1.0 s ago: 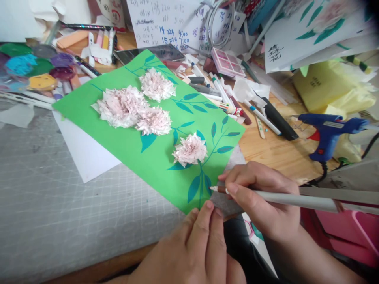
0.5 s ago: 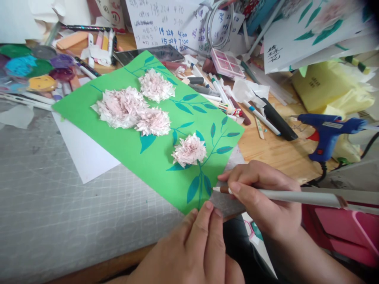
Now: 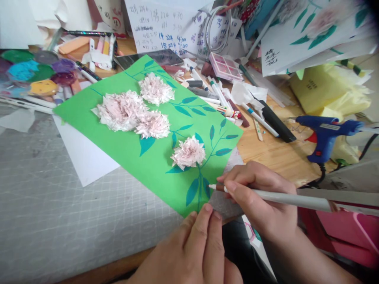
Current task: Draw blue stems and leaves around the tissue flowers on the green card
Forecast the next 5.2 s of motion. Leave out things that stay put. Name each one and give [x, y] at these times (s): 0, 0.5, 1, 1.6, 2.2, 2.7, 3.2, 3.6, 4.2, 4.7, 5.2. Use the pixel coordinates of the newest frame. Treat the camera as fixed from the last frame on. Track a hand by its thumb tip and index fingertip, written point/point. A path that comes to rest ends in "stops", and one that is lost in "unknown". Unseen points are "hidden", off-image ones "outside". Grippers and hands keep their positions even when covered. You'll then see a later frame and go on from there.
white marker pen: [272, 196] [273, 196] [283, 205] [255, 208] [251, 235] [252, 229] [251, 217] [254, 209] [255, 216] [258, 206] [275, 210]
left hand: [216, 259]/[212, 253] [216, 261]/[209, 258] [212, 263]/[207, 263] [219, 269]/[218, 250] [227, 272]/[225, 242] [227, 266]/[224, 238] [226, 270]/[223, 231] [223, 265]/[219, 236] [221, 276]/[218, 245] [223, 268]/[218, 245] [222, 266]/[220, 224]
right hand: [227, 185]/[236, 200] [227, 184]/[236, 200] [239, 178]/[243, 190] [215, 184]/[221, 200] [209, 209]/[213, 229] [209, 206]/[213, 224] [210, 198]/[216, 214] [212, 191]/[219, 205] [213, 198]/[221, 216] [218, 187]/[224, 205] [236, 185]/[244, 198]

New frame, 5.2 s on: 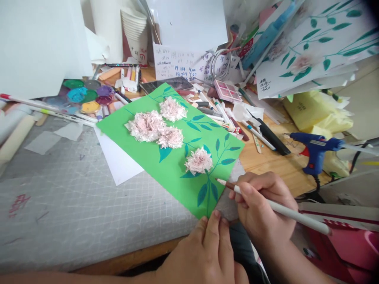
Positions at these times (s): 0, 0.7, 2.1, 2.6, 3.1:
white marker pen: [271, 205] [262, 206] [231, 184] [241, 183] [234, 183]
left hand: [231, 256]/[227, 223] [231, 252]/[227, 234] [187, 175]/[194, 171] stops
right hand: [240, 186]/[247, 196] [254, 200]/[251, 196] [216, 178]/[220, 184] [226, 173]/[227, 181] [221, 174]/[222, 181]

